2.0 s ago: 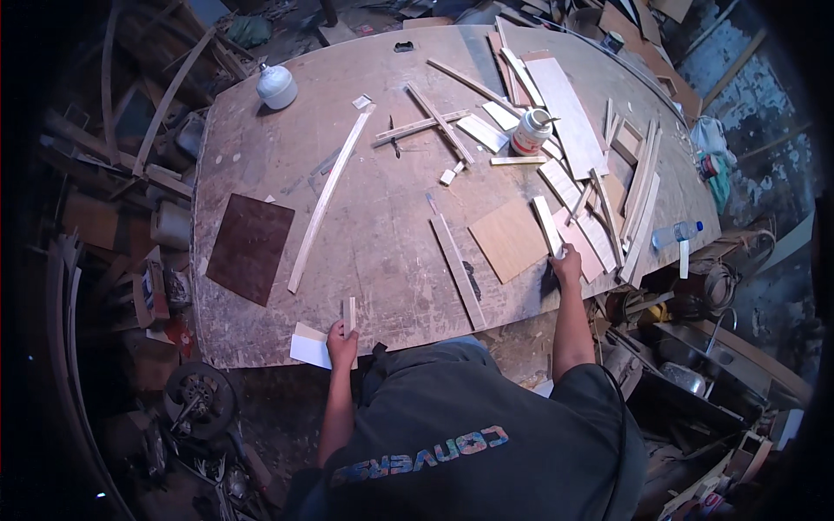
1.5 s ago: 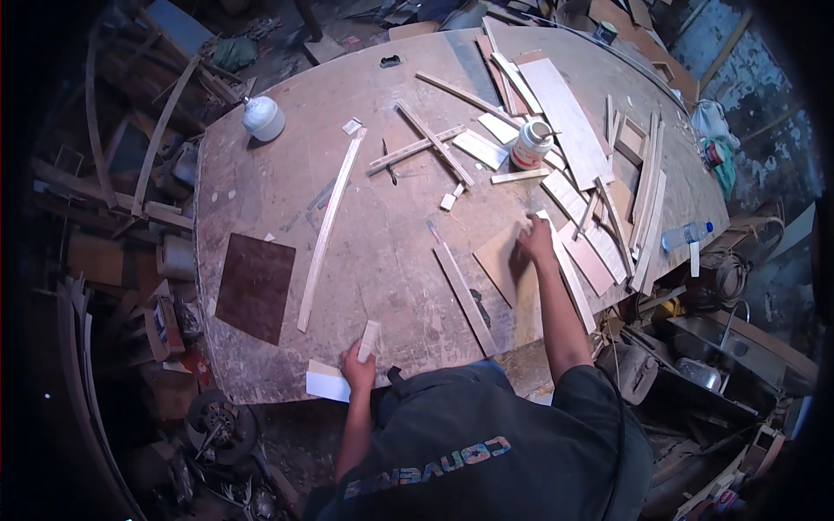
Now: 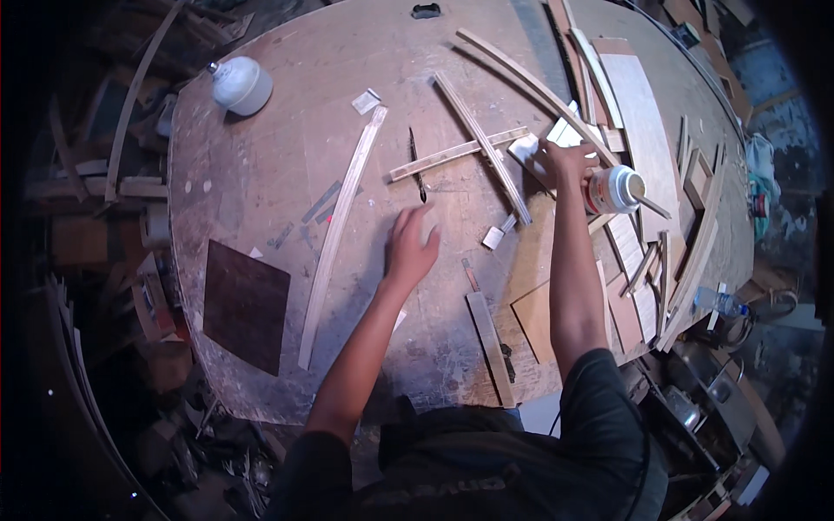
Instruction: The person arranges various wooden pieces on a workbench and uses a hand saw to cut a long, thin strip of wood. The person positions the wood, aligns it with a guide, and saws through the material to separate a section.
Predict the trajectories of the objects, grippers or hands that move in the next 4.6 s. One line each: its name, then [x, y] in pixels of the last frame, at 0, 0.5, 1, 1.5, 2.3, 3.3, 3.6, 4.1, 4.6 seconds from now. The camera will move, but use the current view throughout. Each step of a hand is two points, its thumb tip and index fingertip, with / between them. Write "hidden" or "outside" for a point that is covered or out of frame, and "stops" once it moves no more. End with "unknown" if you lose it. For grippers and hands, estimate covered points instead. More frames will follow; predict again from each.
white notched panel: [563, 134] [491, 173] [437, 283] [415, 404] [426, 397] [378, 393] stops
medium striped wood strip: [491, 348] [491, 348] [491, 348] [491, 348] [491, 348] [491, 348] [497, 349] [452, 333] [452, 333]
square tan plywood panel: [537, 319] [537, 319] [537, 319] [537, 319] [537, 319] [537, 319] [537, 319] [537, 319] [553, 306]
left hand: [438, 229]/[430, 205] [483, 165]/[489, 169] [396, 253]/[416, 256] [380, 349]/[392, 348] [368, 396]/[335, 386] [361, 413]/[319, 391] stops
right hand: [540, 144]/[592, 149] [465, 224]/[514, 184] [466, 257]/[457, 250] [453, 330]/[437, 330] [457, 340]/[460, 334] [443, 323]/[456, 298] [494, 338]/[507, 320] [462, 320]/[476, 298] [549, 313]/[588, 287]

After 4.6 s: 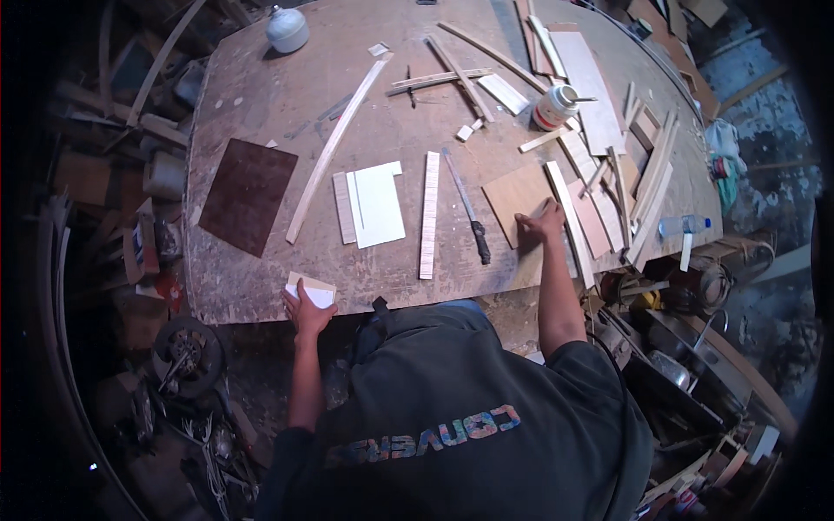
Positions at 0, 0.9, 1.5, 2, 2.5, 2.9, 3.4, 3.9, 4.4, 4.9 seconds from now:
medium striped wood strip: [429, 215] [429, 215] [491, 200] [505, 208] stops
square tan plywood panel: [520, 203] [523, 201] [544, 213] [462, 220] [403, 226] [412, 228] stops
short thin wooden stick: [543, 138] [543, 138] [543, 138] [543, 138] [543, 138] [545, 140] [526, 145] [443, 205] [398, 226] [389, 239]
left hand: [334, 309]/[296, 279] [383, 272]/[372, 253] [461, 242]/[461, 219] [383, 230]/[371, 221] [346, 263]/[335, 253] [344, 267]/[344, 265] [366, 271]/[360, 256] [390, 261]/[383, 244] [405, 231]/[400, 212] [396, 245]/[391, 227]
right hand: [518, 217]/[551, 199] [554, 205]/[557, 210] [572, 233]/[572, 237] [494, 224]/[497, 226] [441, 232]/[444, 233] [523, 154]/[533, 159] [517, 160]/[514, 165] [437, 231]/[432, 215] [404, 246]/[399, 233] [396, 249]/[391, 235]

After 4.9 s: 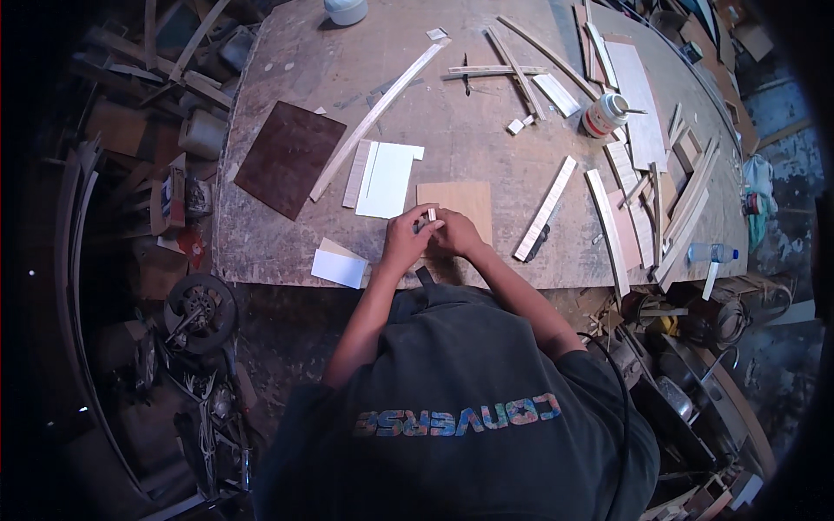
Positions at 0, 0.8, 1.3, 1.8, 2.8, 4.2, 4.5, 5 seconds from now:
short thin wooden stick: [431, 218] [430, 221] [432, 219] [431, 220] [431, 218] [368, 238] [371, 237] [353, 237]
small rectangular plywood block: [556, 95] [556, 95] [556, 95] [556, 95] [556, 95] [552, 90] [564, 84] [578, 153]
left hand: [437, 226]/[434, 207] [434, 228]/[432, 211] [435, 226]/[433, 208] [435, 229]/[433, 211] [438, 224]/[433, 209] [368, 240]/[363, 233] [372, 239]/[366, 232] [360, 237]/[348, 231]
right hand: [434, 231]/[430, 216] [434, 234]/[433, 220] [435, 234]/[433, 220] [435, 235]/[432, 219] [434, 235]/[431, 221] [549, 112]/[559, 95] [558, 107]/[574, 94] [559, 165]/[566, 160]

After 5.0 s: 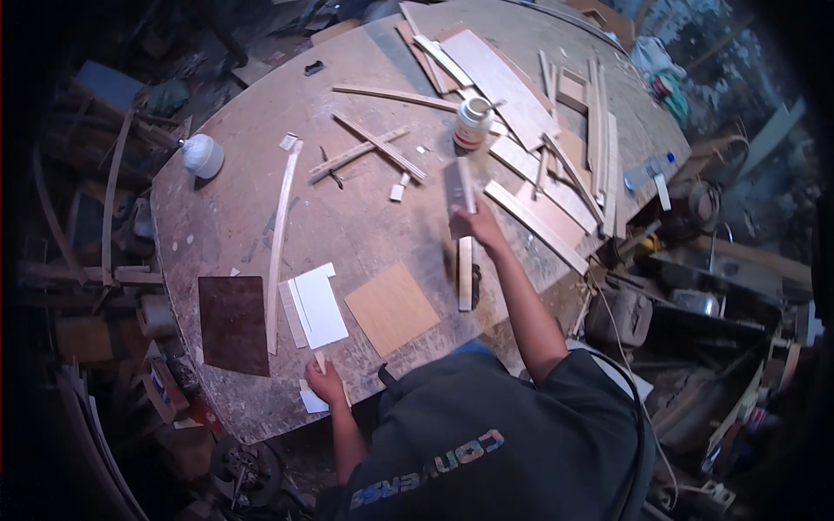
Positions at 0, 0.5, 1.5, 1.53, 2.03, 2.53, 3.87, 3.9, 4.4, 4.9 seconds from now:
short thin wooden stick: [322, 366] [330, 383] stops
small rectangular plywood block: [460, 190] [392, 322] [521, 229] [527, 225] [558, 220] [544, 217] [352, 343] [348, 347] [341, 340] [340, 341]
thin pinkish plywood panel: [550, 215] [550, 215] [545, 213] [546, 214] [528, 217] [541, 229] [381, 331] [380, 333] [372, 332] [371, 333]
left hand: [328, 360]/[316, 360] [380, 318]/[370, 312] [486, 238]/[475, 234] [491, 236]/[480, 230] [525, 228]/[516, 222] [506, 229]/[499, 224] [383, 331]/[373, 328] [383, 333]/[372, 329] [376, 326]/[358, 311] [376, 327]/[359, 312]
right hand: [451, 208]/[457, 195] [404, 314]/[395, 299] [540, 231]/[548, 221] [541, 232]/[550, 221] [536, 251]/[545, 239] [539, 242]/[547, 235] [398, 352]/[388, 317] [397, 353]/[386, 318] [392, 352]/[379, 317] [387, 350]/[379, 319]

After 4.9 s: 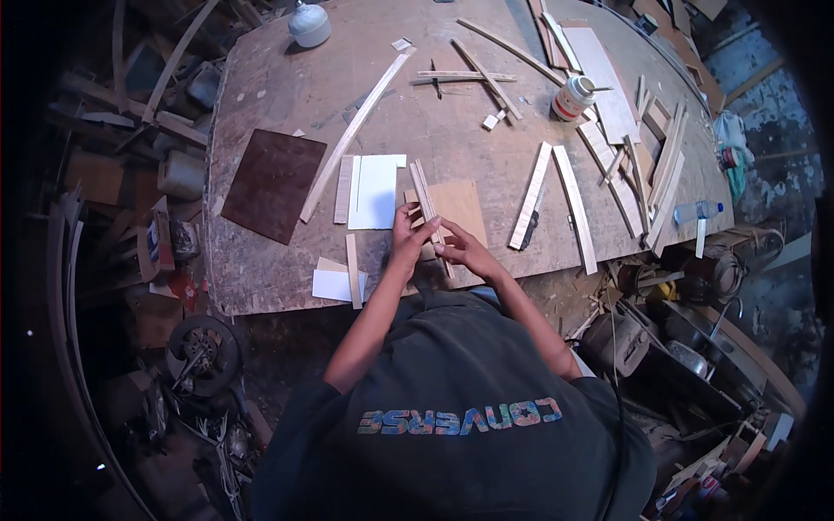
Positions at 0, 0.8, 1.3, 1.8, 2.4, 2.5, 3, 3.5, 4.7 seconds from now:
small rectangular plywood block: [422, 195] [430, 204] [392, 224] [392, 225] [423, 212] [419, 211] [377, 242] [381, 242] [559, 180]
thin pinkish plywood panel: [434, 219] [465, 224] [460, 224] [441, 218] [444, 228] [446, 225] [453, 216] [445, 231] [608, 191]
left hand: [436, 220]/[419, 204] [444, 226]/[427, 211] [403, 237]/[390, 226] [406, 234]/[386, 227] [432, 226]/[415, 212] [426, 227]/[409, 214] [391, 264]/[370, 244] [397, 266]/[373, 241] [563, 196]/[554, 181]
right hand: [436, 247]/[435, 220] [443, 249]/[443, 224] [446, 248]/[452, 227] [451, 249]/[448, 227] [442, 249]/[442, 227] [448, 248]/[447, 225] [464, 248]/[457, 222] [463, 254]/[451, 229] [570, 211]/[579, 199]

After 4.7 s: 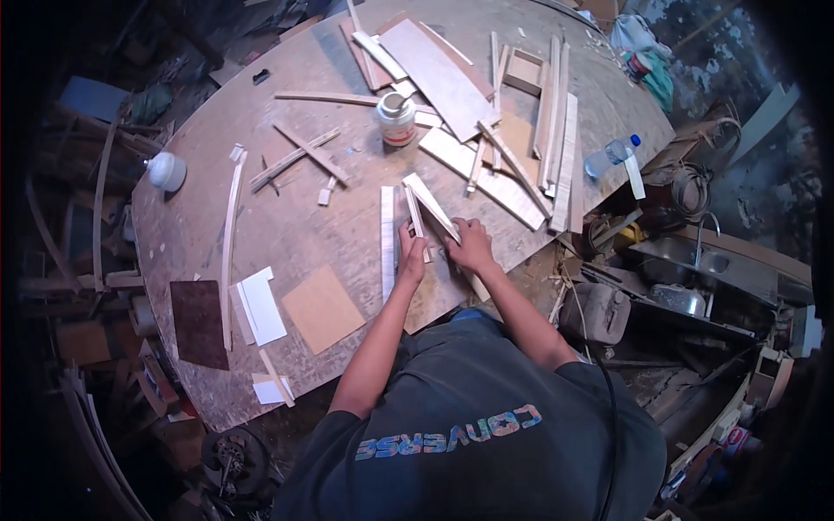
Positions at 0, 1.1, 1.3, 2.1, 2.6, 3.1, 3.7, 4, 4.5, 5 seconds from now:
small rectangular plywood block: [416, 219] [452, 194] [453, 195] [450, 201] [443, 202] [433, 204] [436, 170] [419, 194] [389, 202] [357, 132]
thin pinkish plywood panel: [440, 228] [506, 213] [506, 213] [506, 213] [506, 213] [506, 213] [506, 213] hidden hidden hidden
long wide plywood plank: [482, 177] [486, 175] [485, 176] [481, 173] [481, 187] [484, 183] [478, 179] [475, 189] [461, 175] [463, 174]
left hand: [422, 236]/[415, 219] [469, 213]/[439, 198] [469, 214]/[439, 201] [462, 219]/[436, 206] [455, 219]/[430, 208] [447, 217]/[426, 211] [448, 188]/[430, 180] [415, 206]/[418, 190] [387, 207]/[390, 204] [362, 134]/[359, 138]
right hand: [447, 240]/[455, 220] [496, 210]/[508, 183] [499, 207]/[508, 184] [503, 200]/[509, 188] [510, 194]/[510, 198] [505, 194]/[489, 216] [499, 208]/[479, 199] [477, 219]/[490, 195] [462, 200]/[479, 175] [385, 79]/[385, 73]

